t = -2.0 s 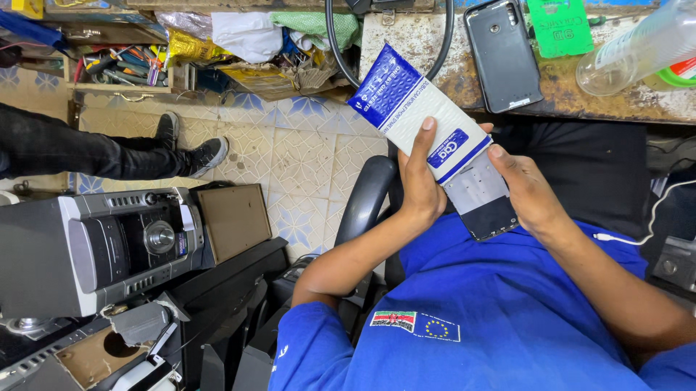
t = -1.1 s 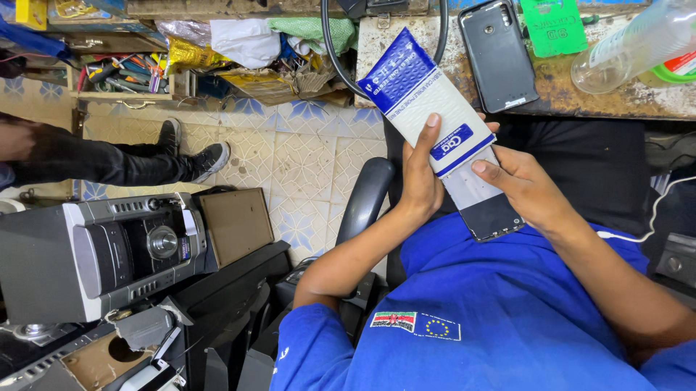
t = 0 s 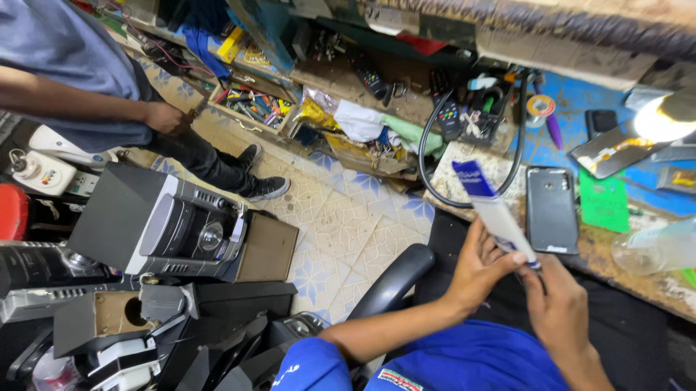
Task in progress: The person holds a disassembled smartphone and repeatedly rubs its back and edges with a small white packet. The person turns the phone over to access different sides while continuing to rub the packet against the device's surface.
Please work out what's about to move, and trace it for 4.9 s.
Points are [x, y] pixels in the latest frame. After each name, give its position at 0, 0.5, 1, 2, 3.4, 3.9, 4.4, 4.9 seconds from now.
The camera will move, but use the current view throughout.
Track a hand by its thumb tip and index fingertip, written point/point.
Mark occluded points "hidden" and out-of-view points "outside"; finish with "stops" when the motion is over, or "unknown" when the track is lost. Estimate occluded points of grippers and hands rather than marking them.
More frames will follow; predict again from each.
white and blue padded packet: [494, 213] [506, 212] [476, 193] [517, 156] [506, 159] [502, 161] [503, 163] [509, 163]
disassembled smartphone: [530, 272] [536, 270] [538, 263] [629, 244] [611, 223] stops
left hand: [520, 258]/[498, 211] [556, 246]/[530, 233] [514, 212]/[499, 191] [485, 145]/[514, 103] [482, 128]/[511, 138] [476, 135]/[509, 138] [476, 131]/[504, 141] [484, 135]/[509, 141]
right hand: [526, 271]/[527, 264] [533, 275]/[544, 256] [542, 289]/[538, 246] [606, 273]/[644, 235] [596, 251]/[619, 215] [599, 252]/[621, 215] [596, 250]/[617, 215] [590, 246]/[618, 214]

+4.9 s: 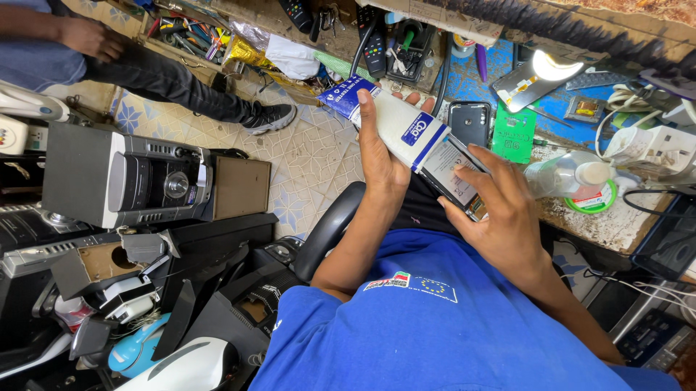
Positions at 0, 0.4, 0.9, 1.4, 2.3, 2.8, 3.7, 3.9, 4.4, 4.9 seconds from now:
white and blue padded packet: [389, 122] [389, 119] [389, 113] [387, 115] [394, 114] [407, 115] [421, 155] [420, 156] [398, 149] [395, 143]
disassembled smartphone: [455, 177] [449, 175] [454, 189] [461, 186] [463, 194] [469, 198] [462, 204] [458, 197] [439, 192] [432, 182]
left hand: [361, 96]/[392, 97] [405, 119]/[417, 96] [397, 127]/[421, 88] [395, 125]/[419, 91] [402, 137]/[433, 95] [365, 160]/[417, 79] [369, 131]/[389, 88] [375, 129]/[389, 84] [350, 110]/[364, 75] [350, 111]/[356, 64]
right hand: [444, 197]/[460, 172] [428, 204]/[455, 167] [469, 203]/[475, 178] [460, 205]/[494, 167] [485, 199]/[482, 185] [495, 194]/[491, 188] [484, 196]/[482, 189] [492, 189]/[492, 174] [460, 237]/[450, 214] [453, 224]/[447, 210]

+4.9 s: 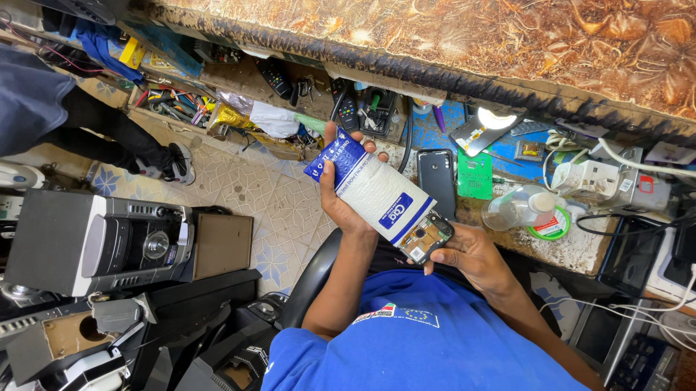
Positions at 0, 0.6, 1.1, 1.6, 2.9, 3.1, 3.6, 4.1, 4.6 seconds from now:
white and blue padded packet: [371, 188] [377, 181] [375, 178] [378, 181] [383, 186] [387, 188] [390, 197] [399, 200] [397, 195]
left hand: [330, 163]/[332, 125] [362, 175]/[384, 132] [368, 178]/[385, 139] [368, 188]/[393, 145] [363, 181]/[387, 140] [365, 181]/[395, 144] [375, 188]/[402, 154] [391, 198]/[422, 168] [392, 190]/[417, 166]
right hand: [430, 257]/[423, 245] [433, 251]/[424, 240] [430, 246]/[419, 224] [440, 243]/[431, 217] [436, 249]/[449, 209] [435, 262]/[444, 199] [432, 256]/[437, 223] [438, 238]/[447, 223] [429, 239]/[438, 226]

